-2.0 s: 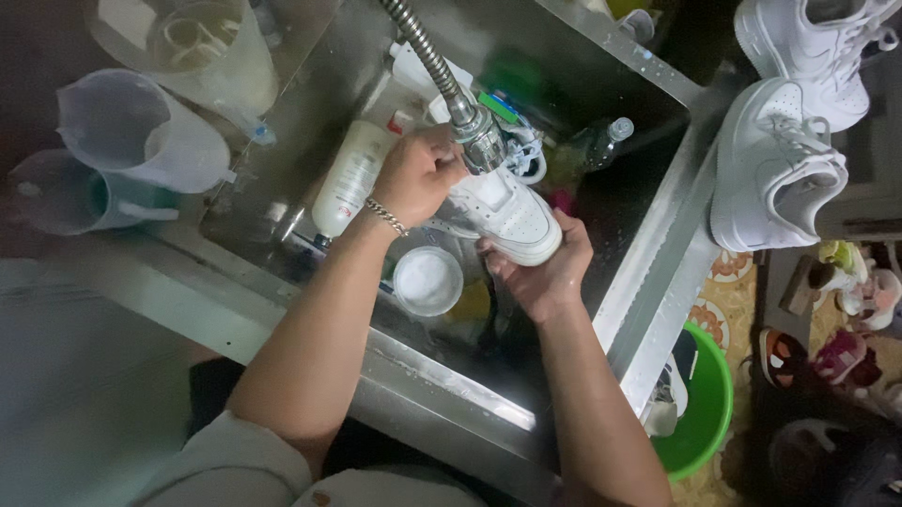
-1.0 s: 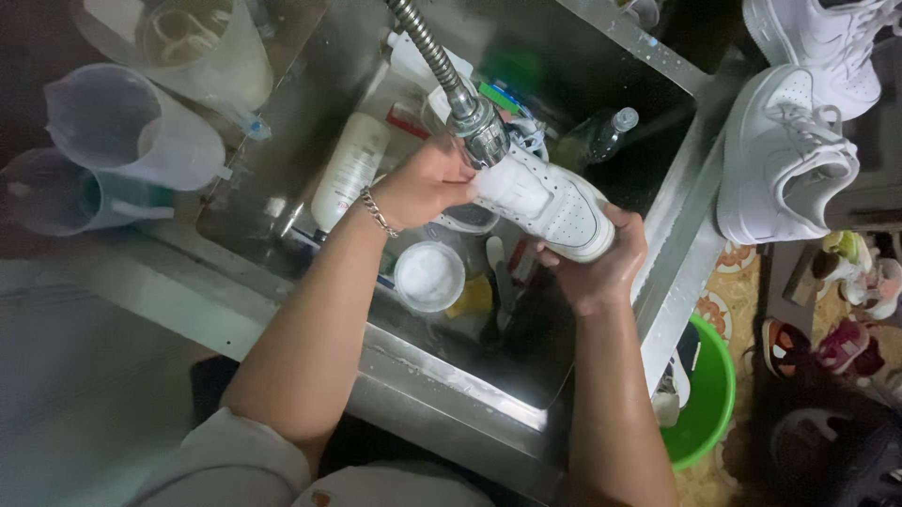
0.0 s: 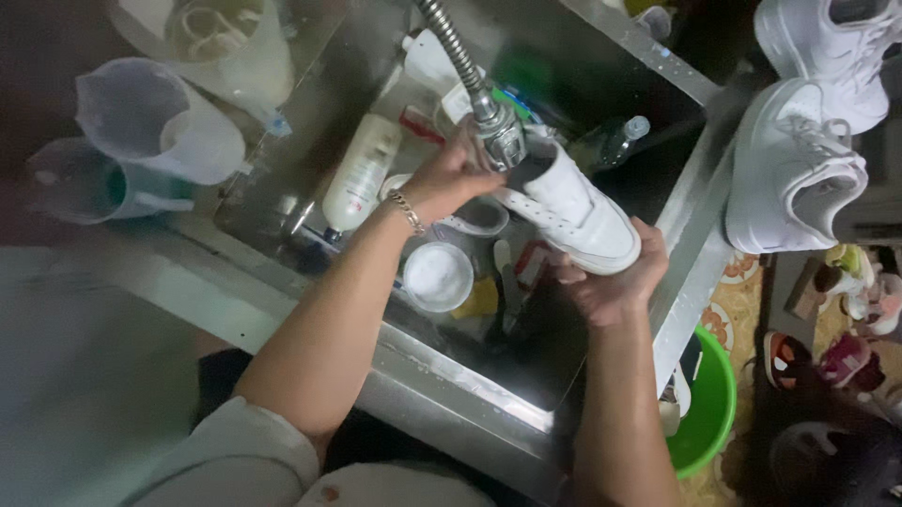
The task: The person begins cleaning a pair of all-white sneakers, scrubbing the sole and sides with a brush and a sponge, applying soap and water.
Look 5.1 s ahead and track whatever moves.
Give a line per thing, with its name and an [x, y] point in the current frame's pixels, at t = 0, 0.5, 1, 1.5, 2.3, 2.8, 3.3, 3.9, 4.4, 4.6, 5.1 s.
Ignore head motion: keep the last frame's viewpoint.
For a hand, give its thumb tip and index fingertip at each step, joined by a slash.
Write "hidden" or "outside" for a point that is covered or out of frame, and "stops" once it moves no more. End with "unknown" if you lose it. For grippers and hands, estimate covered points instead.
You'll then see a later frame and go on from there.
white laceless sneaker: [561, 204] [553, 259] [538, 239] [556, 233] [542, 234] [507, 225] [530, 240] [532, 242] [538, 235] stops
left hand: [506, 186]/[489, 127] [528, 197]/[516, 174] [472, 152]/[475, 151] [485, 199]/[473, 120] [473, 156]/[461, 166] [467, 161]/[485, 146] [490, 165]/[495, 140] [476, 153]/[471, 161] [485, 192]/[468, 107] [477, 180]/[473, 121] [475, 149]/[464, 140]
right hand: [638, 208]/[587, 206] [629, 279]/[581, 262] [605, 255]/[559, 243] [628, 257]/[589, 228] [633, 241]/[570, 239] [508, 299]/[545, 240] [584, 289]/[546, 231] [599, 275]/[538, 223] [594, 284]/[544, 215] [596, 281]/[545, 214] [596, 273]/[552, 213]

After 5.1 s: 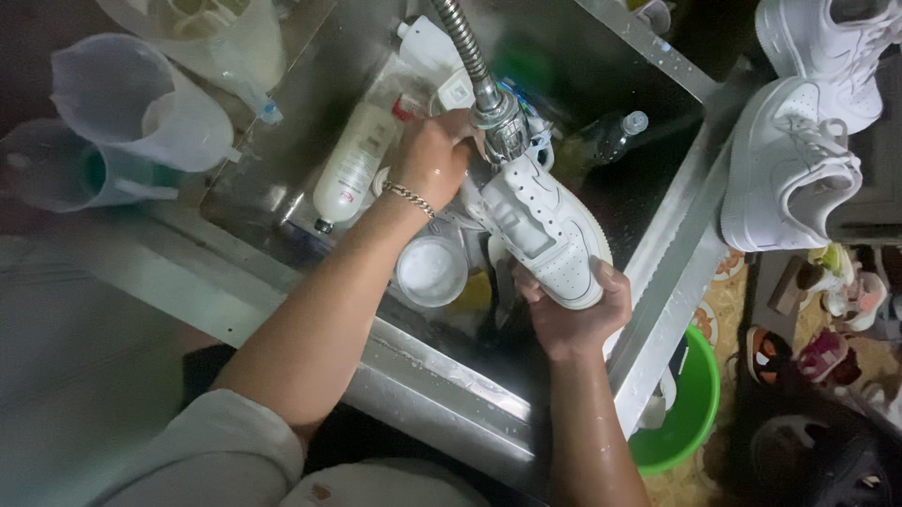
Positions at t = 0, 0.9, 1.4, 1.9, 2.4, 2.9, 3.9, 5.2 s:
white laceless sneaker: [540, 225] [534, 207] [551, 205] [519, 221] [521, 226] [530, 229] [848, 313] hidden
left hand: [475, 139]/[463, 129] [467, 154]/[473, 159] [490, 166]/[493, 171] [490, 175]/[473, 123] [468, 148]/[456, 136] [462, 149]/[466, 125] [466, 184]/[471, 169] [689, 372]/[666, 263]
right hand: [599, 267]/[553, 206] [553, 283]/[541, 217] [618, 252]/[579, 224] [580, 236]/[534, 227] [590, 235]/[542, 223] [601, 245]/[546, 222] [803, 422]/[807, 374] [599, 277]/[601, 270]

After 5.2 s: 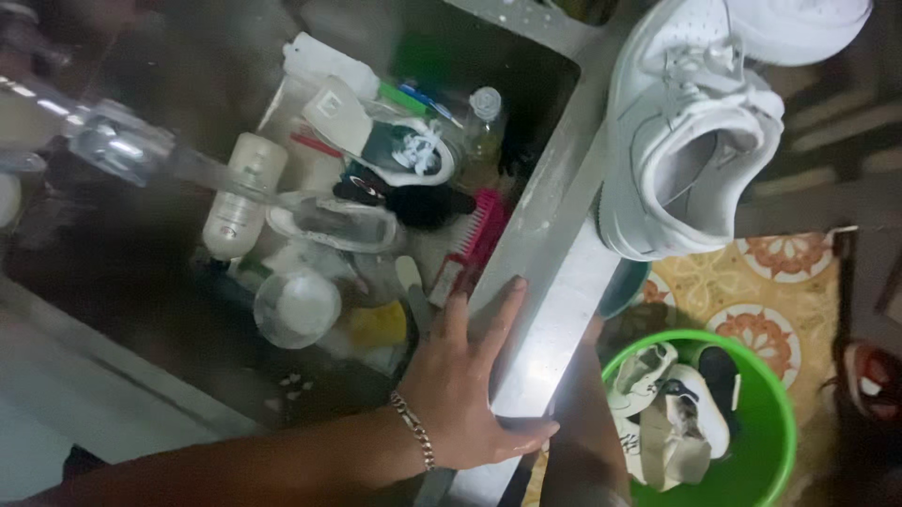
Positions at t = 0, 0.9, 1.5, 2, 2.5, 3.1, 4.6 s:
white laceless sneaker: [335, 223] [335, 223] [318, 220] [329, 260] [363, 213] [200, 240] [88, 258]
left hand: [552, 432]/[520, 279] [346, 358]/[356, 358] [227, 213]/[240, 201] [211, 93]/[198, 77] unknown
right hand: [576, 290]/[581, 281] [386, 327]/[384, 316] [349, 240]/[369, 227] [368, 256]/[397, 263] [416, 231]/[394, 216] [316, 234]/[304, 255] [338, 323]/[355, 317]

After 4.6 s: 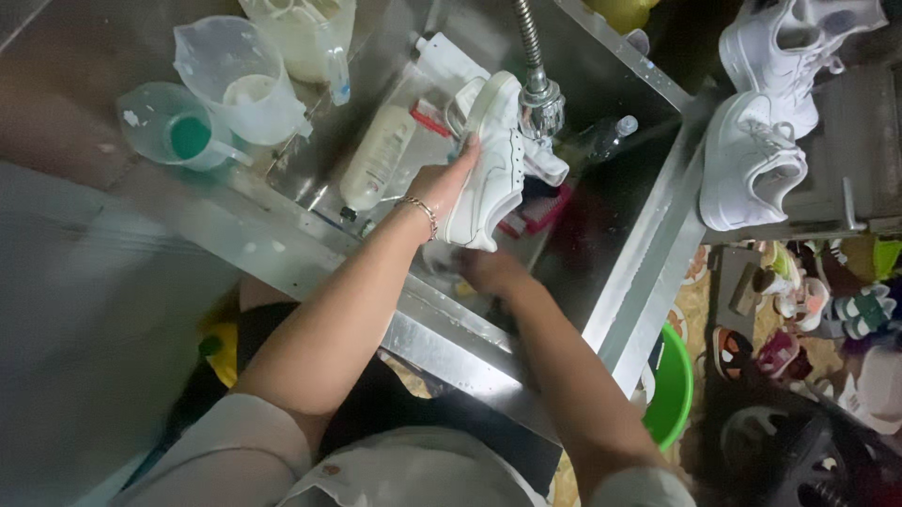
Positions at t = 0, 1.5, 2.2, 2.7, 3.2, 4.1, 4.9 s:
white laceless sneaker: [489, 162] [540, 251] [535, 250] [501, 197] [448, 112] [439, 111] [462, 139]
grey-handled brush: [454, 261] [534, 302] [557, 295] [543, 257] [501, 159] [470, 121] [501, 142]
clear bottle of yellow soap: [603, 141] hidden hidden hidden [593, 151] [615, 232] [547, 323]
left hand: [489, 131]/[463, 188] [539, 234]/[504, 259] [529, 235]/[504, 254] [491, 176]/[506, 188] [437, 99]/[462, 106] [406, 89]/[440, 92] [420, 101]/[455, 97]
right hand: [459, 262]/[461, 262] [531, 306]/[531, 295] [552, 319]/[561, 314] [554, 258]/[554, 232] [558, 154]/[598, 164] [635, 213]/[605, 225] [543, 327]/[517, 316]

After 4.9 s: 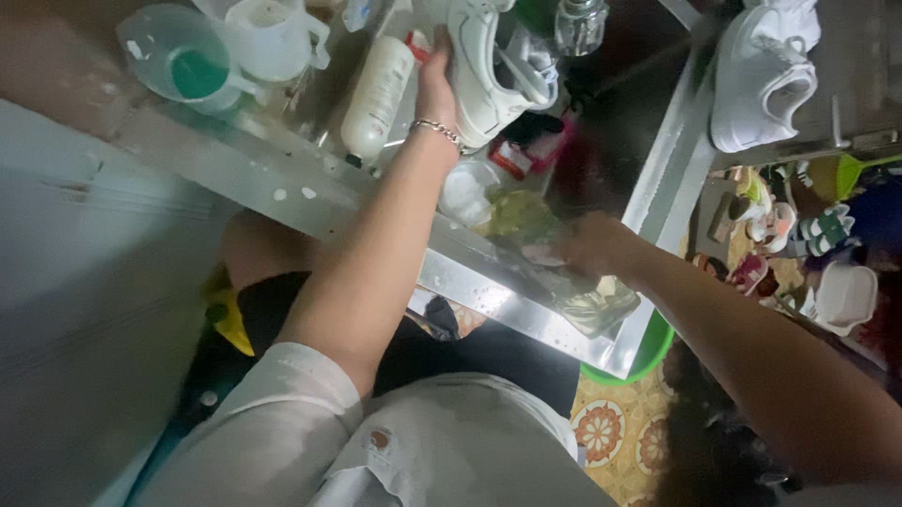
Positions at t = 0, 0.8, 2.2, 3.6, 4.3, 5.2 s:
white laceless sneaker: [486, 70] [500, 73] [502, 92] [482, 42] [504, 62] [533, 165]
white-handled brush with black bristles: hidden hidden hidden [543, 139] [516, 196] [528, 239]
left hand: [438, 30]/[469, 25] [446, 24]/[482, 34] [459, 43]/[490, 49] [465, 15]/[459, 82] [491, 39]/[481, 100] [541, 154]/[507, 175]
right hand: [565, 262]/[538, 254] [524, 257]/[556, 265] [525, 265]/[551, 277] [572, 180]/[569, 153] [538, 210]/[527, 195] [541, 242]/[542, 234]

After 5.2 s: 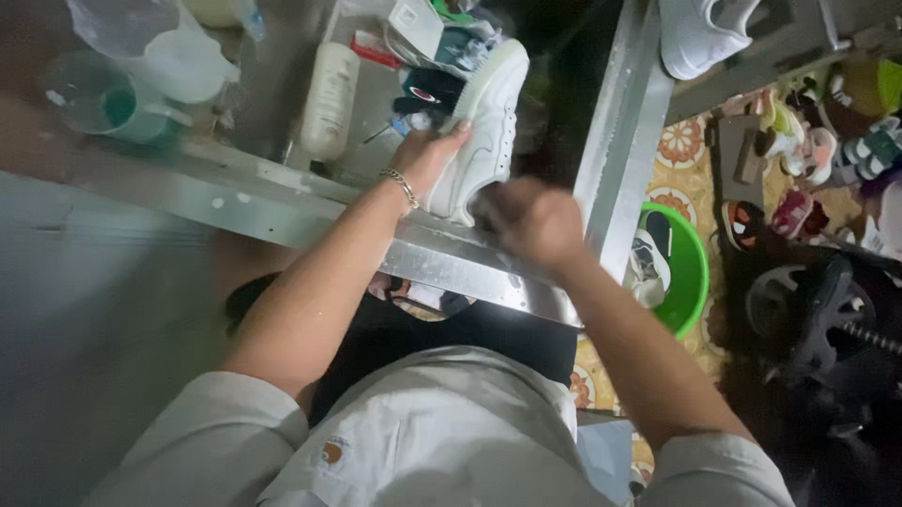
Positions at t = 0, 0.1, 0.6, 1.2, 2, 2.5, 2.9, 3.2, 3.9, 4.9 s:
white-handled brush with black bristles: [490, 208] [530, 196] [502, 196] [519, 197] [485, 210] [506, 196] [494, 228] [481, 228] [482, 225] [504, 201]
left hand: [478, 121]/[461, 150] [477, 123]/[460, 147] [479, 127]/[468, 151] [488, 132]/[470, 151] [485, 122]/[472, 153] [489, 131]/[473, 147] [471, 135]/[469, 150] [478, 139]/[480, 138] [478, 135]/[471, 139] [473, 131]/[458, 154]
right hand: [499, 208]/[499, 201] [534, 196]/[532, 187] [505, 211]/[510, 203] [512, 202]/[510, 194] [488, 209]/[493, 209] [513, 204]/[514, 197] [501, 233]/[505, 225] [489, 224]/[494, 220] [492, 222]/[486, 234] [520, 185]/[507, 191]

